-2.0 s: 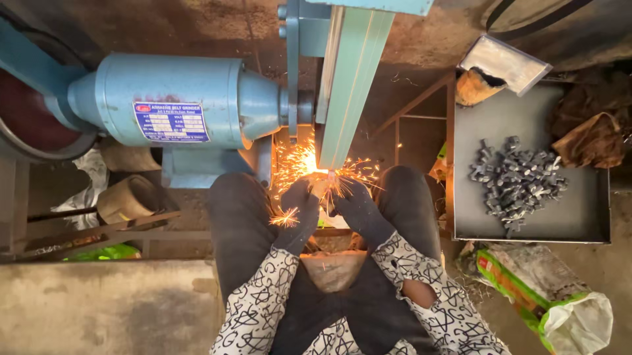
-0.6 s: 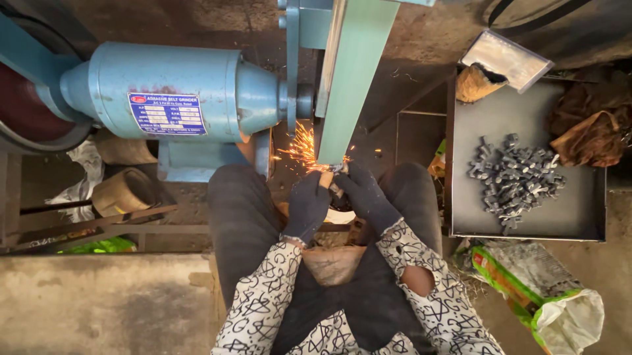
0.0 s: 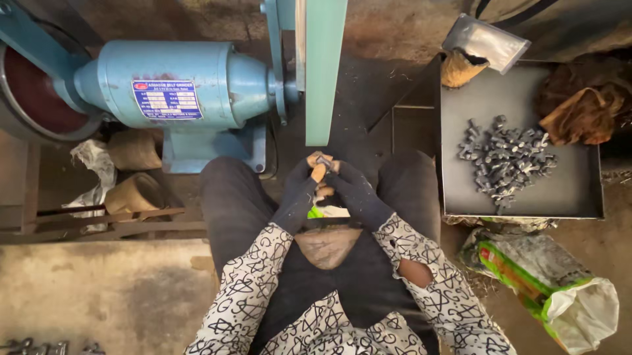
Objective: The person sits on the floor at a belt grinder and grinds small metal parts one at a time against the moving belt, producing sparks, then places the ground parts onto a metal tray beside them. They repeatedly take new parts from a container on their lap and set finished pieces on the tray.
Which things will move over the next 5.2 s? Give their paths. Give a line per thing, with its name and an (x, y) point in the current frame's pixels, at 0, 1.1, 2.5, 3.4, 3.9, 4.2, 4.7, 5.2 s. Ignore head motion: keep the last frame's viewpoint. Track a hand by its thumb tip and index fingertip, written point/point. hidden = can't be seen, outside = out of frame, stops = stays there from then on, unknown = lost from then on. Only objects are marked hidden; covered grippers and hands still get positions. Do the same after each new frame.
small metal part: (324, 163) (334, 162) (353, 156) hidden hidden hidden hidden hidden
small metal part: hidden hidden hidden (325, 177) (323, 177) (324, 173) (322, 158) (322, 159)
left hand: (320, 167)/(325, 158) (322, 168)/(327, 162) (338, 176)/(329, 179) (319, 171)/(327, 167) (319, 172)/(316, 155) (317, 177)/(318, 162) (312, 162)/(315, 160) (314, 162)/(316, 155)
right hand: (328, 173)/(323, 172) (344, 169)/(342, 158) (374, 154)/(381, 146) (320, 182)/(321, 150) (318, 193)/(313, 189) (317, 193)/(313, 190) (321, 169)/(325, 170) (321, 171)/(320, 163)

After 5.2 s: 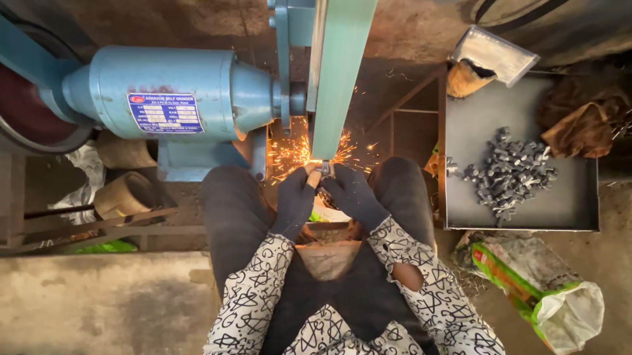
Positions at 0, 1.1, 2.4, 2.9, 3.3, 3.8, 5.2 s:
small metal part: (325, 169) (326, 170) (332, 176) (330, 162) (336, 159) hidden hidden
small metal part: (451, 167) (451, 167) (451, 167) (451, 167) (451, 167) (454, 173) (323, 168)
left hand: (317, 172)/(319, 164) (322, 173)/(330, 169) (320, 181)/(319, 170) (321, 166)/(318, 168) (326, 165)/(326, 164) (350, 216)/(338, 213) (315, 173)/(319, 165)
right hand: (324, 182)/(323, 173) (330, 181)/(322, 184) (335, 185)/(332, 176) (331, 164)/(334, 167) (341, 160)/(337, 158) (450, 169)/(457, 152) (321, 181)/(316, 182)

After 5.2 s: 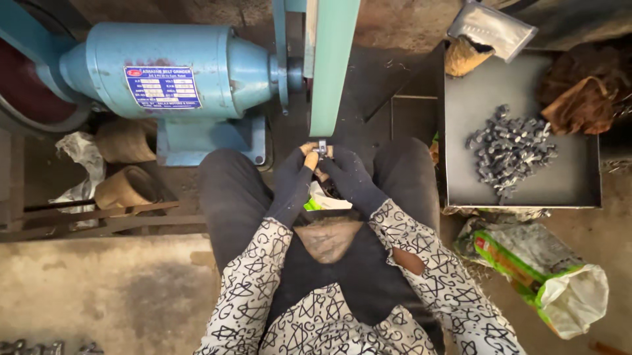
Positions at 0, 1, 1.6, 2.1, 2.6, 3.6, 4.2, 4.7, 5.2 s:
small metal part: (322, 149) (332, 145) (324, 151) (324, 143) (340, 147) (329, 144) (349, 146) hidden hidden
left hand: (314, 155)/(319, 147) (320, 157)/(319, 157) (326, 157)/(328, 145) (315, 145)/(321, 146) (331, 149)/(328, 147) (321, 149)/(323, 148) (332, 159)/(333, 159) (342, 193)/(335, 183) (342, 196)/(334, 187)
right hand: (320, 162)/(315, 164) (333, 155)/(329, 153) (331, 164)/(329, 155) (331, 151)/(329, 149) (349, 153)/(345, 147) (332, 144)/(338, 147) (362, 152)/(364, 140) (480, 171)/(520, 172) (549, 132)/(550, 136)

